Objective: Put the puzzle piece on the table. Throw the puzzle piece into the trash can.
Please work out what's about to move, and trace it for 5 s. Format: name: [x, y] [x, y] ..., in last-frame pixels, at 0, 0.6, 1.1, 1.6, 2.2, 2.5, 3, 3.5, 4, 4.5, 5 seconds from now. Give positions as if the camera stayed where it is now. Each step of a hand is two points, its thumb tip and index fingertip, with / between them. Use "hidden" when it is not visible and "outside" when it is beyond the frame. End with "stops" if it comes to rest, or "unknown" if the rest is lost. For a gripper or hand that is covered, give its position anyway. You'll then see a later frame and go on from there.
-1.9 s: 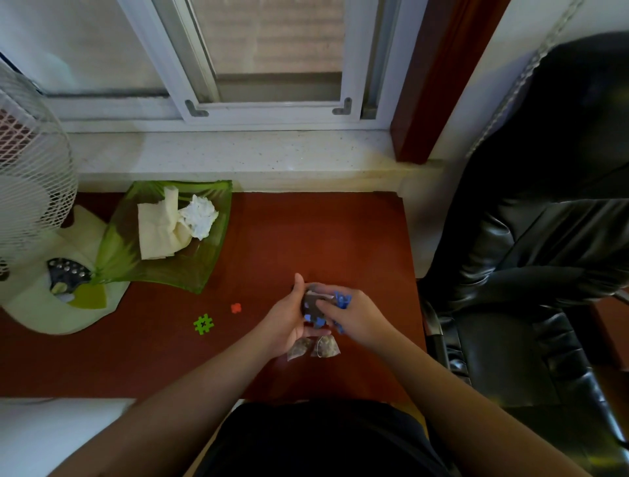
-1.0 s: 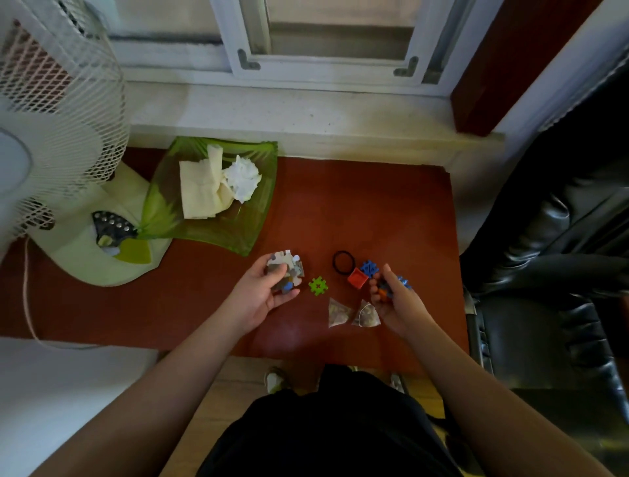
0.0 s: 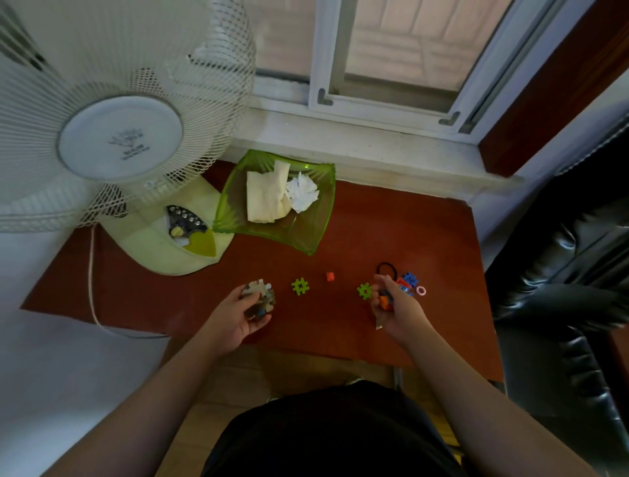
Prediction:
bunch of gray and white puzzle pieces: [258, 298] [237, 311] [249, 312] [231, 331] [177, 443] [137, 476] [118, 460] [155, 437] [154, 413] [161, 409] [161, 409]
bunch of blue and orange puzzle pieces: [387, 299] [361, 306] [359, 319] [338, 309] [247, 358] [167, 404] [125, 411] [133, 400] [157, 394] [166, 399] [179, 398]
left hand: [259, 295]/[260, 286] [229, 311]/[232, 301] [243, 310]/[242, 300] [227, 334]/[227, 319] [146, 469]/[151, 465] outside outside [107, 452]/[110, 454] [114, 430]/[120, 429] [117, 452]/[122, 445] outside
right hand: [383, 278]/[372, 281] [360, 280]/[350, 293] [360, 291]/[349, 309] [331, 283]/[323, 300] [228, 335]/[228, 360] [148, 381]/[144, 407] [108, 389]/[106, 410] [121, 385]/[117, 403] [144, 383]/[147, 396] [154, 386]/[155, 400] [169, 385]/[168, 399]

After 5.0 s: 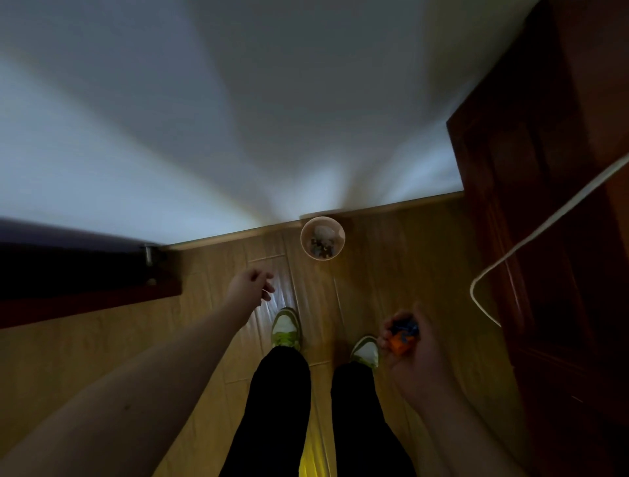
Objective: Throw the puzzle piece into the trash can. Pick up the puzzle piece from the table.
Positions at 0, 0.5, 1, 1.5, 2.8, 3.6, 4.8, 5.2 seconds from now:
bunch of blue and orange puzzle pieces: [402, 334] [404, 335] [522, 441] outside hidden outside outside hidden
left hand: [263, 276]/[271, 279] [246, 299]/[255, 316] [161, 289]/[168, 318] [269, 334]/[275, 354] outside outside outside outside
right hand: [407, 303]/[394, 319] [407, 298]/[394, 318] [533, 356]/[504, 406] outside unknown

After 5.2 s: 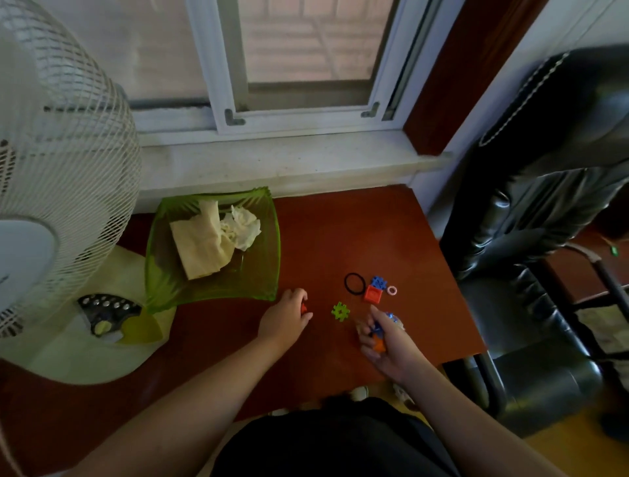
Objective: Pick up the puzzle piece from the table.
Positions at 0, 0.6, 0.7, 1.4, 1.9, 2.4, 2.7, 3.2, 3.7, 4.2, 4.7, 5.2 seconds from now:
bunch of blue and orange puzzle pieces: [380, 335] [421, 294] [425, 293] [442, 290] [452, 291] [458, 295] [459, 297] [460, 303] [471, 307] [470, 317] [486, 346] [535, 398]
green puzzle piece: hidden hidden hidden hidden hidden [376, 278] [387, 267] hidden hidden hidden hidden hidden
green puzzle piece: [340, 311] [340, 311] [341, 311] [350, 294] [364, 286] [377, 277] [387, 271] hidden hidden hidden hidden hidden
red square block: [374, 294] [374, 294] [374, 294] [374, 294] [374, 301] [387, 266] [396, 252] hidden hidden hidden [390, 287] [456, 339]
blue puzzle piece: [378, 283] [378, 283] [378, 283] [378, 283] [378, 283] [378, 283] [378, 283] [378, 283] [382, 286] [380, 288] [395, 285] [474, 334]
left hand: [312, 310]/[304, 300] [343, 302]/[341, 288] [351, 315]/[342, 294] [359, 292]/[360, 283] [378, 307]/[368, 284] [382, 258]/[393, 269] [399, 249]/[398, 248] [380, 270]/[378, 276] [385, 291]/[378, 277] [385, 292]/[379, 272] [406, 290]/[396, 294] [478, 331]/[474, 338]
right hand: [367, 308]/[370, 326] [407, 275]/[408, 291] [410, 271]/[414, 287] [427, 269]/[433, 285] [439, 266]/[444, 283] [446, 270]/[451, 287] [446, 272]/[452, 289] [448, 277]/[453, 295] [461, 278]/[465, 296] [467, 289]/[467, 302] [500, 321]/[486, 326] [560, 383]/[533, 363]

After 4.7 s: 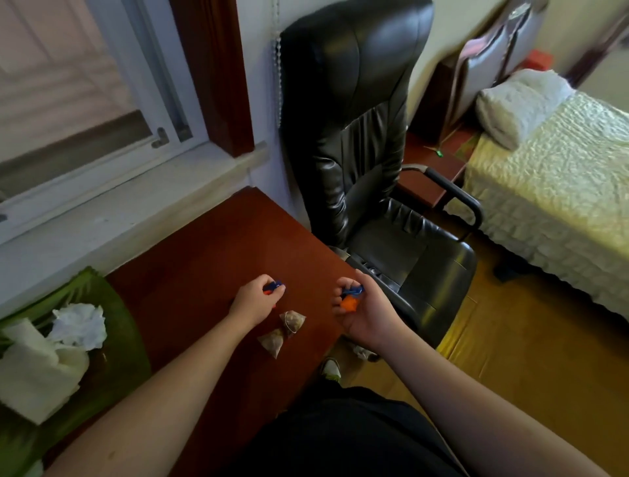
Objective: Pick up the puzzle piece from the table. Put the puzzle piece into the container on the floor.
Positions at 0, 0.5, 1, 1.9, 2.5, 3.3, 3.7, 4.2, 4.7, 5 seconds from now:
bunch of blue and orange puzzle pieces: [351, 299] [398, 313] [496, 368] outside outside outside outside outside outside outside
green puzzle piece: hidden hidden [426, 348] outside outside outside outside outside hidden hidden
red square block: [267, 291] [331, 306] [440, 337] outside outside outside outside outside outside outside
blue puzzle piece: [272, 286] [343, 292] [460, 330] outside outside outside outside outside outside outside
left hand: [283, 285]/[277, 293] [344, 288]/[345, 295] [459, 324]/[457, 332] outside outside outside outside outside outside outside
right hand: [352, 271]/[341, 284] [410, 293]/[388, 290] [535, 356]/[507, 344] outside outside outside outside outside outside outside

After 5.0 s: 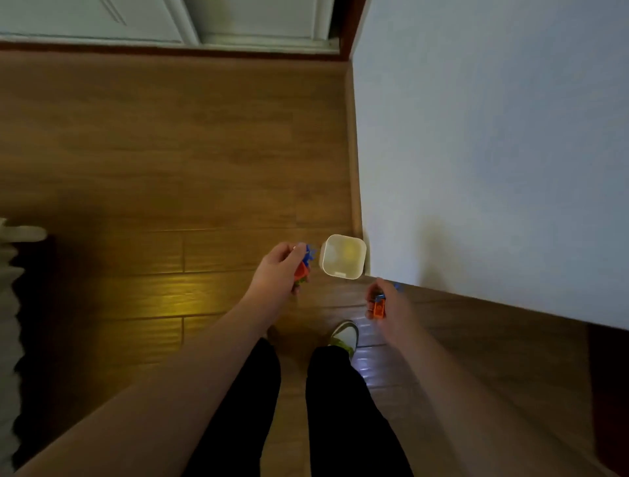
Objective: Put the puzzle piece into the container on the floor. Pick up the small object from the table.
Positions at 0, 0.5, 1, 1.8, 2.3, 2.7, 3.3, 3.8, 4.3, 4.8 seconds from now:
bunch of blue and orange puzzle pieces: [379, 306] [351, 272] [342, 268] [340, 249] [340, 249] [340, 249] [340, 249] [340, 249] [340, 249] hidden
red square block: [301, 271] [292, 284] [297, 292] [330, 269] [341, 260] [349, 253] [349, 253] [349, 253] [349, 253] hidden
blue puzzle piece: [308, 256] [299, 266] [305, 275] [333, 261] [338, 263] [341, 264] [347, 266] [347, 266] hidden hidden
left hand: [303, 245]/[308, 258] [296, 260]/[299, 269] [301, 270]/[304, 278] [341, 261]/[337, 264] [356, 266]/[349, 252] [345, 264]/[345, 255] [341, 304]/[330, 272] outside/[436, 392] outside unknown
right hand: [375, 282]/[368, 291] [340, 265]/[340, 266] [339, 267]/[337, 262] [353, 272]/[341, 273] [379, 289]/[365, 286] [378, 294]/[367, 291] [386, 309]/[374, 312] outside/[507, 426] outside unknown

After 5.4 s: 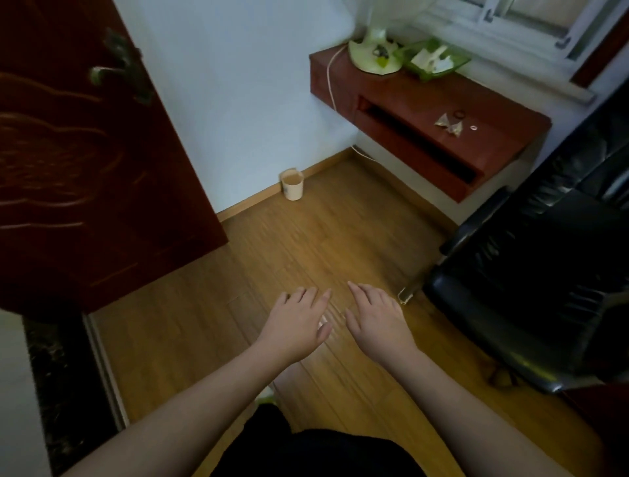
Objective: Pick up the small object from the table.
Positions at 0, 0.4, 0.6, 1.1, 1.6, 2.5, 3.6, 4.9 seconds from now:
brown pyramid tea bag: [442, 121] [442, 121] [442, 121] [442, 121] [442, 121] [444, 118] [439, 117] [423, 100]
pale pyramid tea bag: [456, 128] [456, 128] [456, 128] [456, 128] [456, 128] [452, 128] [473, 132] [463, 105]
black hair tie: [459, 114] [459, 114] [459, 114] [459, 114] [459, 114] [459, 114] [459, 114] [451, 99]
left hand: [332, 319]/[326, 288] [326, 219]/[335, 202] [340, 185]/[347, 169] [395, 150]/[401, 136] [419, 122]/[424, 112] [437, 111]/[446, 108] [440, 107]/[447, 107] [433, 87]/[431, 92]
right hand: [345, 307]/[351, 280] [348, 234]/[360, 214] [363, 212]/[377, 197] [416, 165]/[427, 157] [443, 129]/[453, 124] [449, 122]/[460, 117] [470, 126]/[473, 128] [456, 96]/[455, 99]

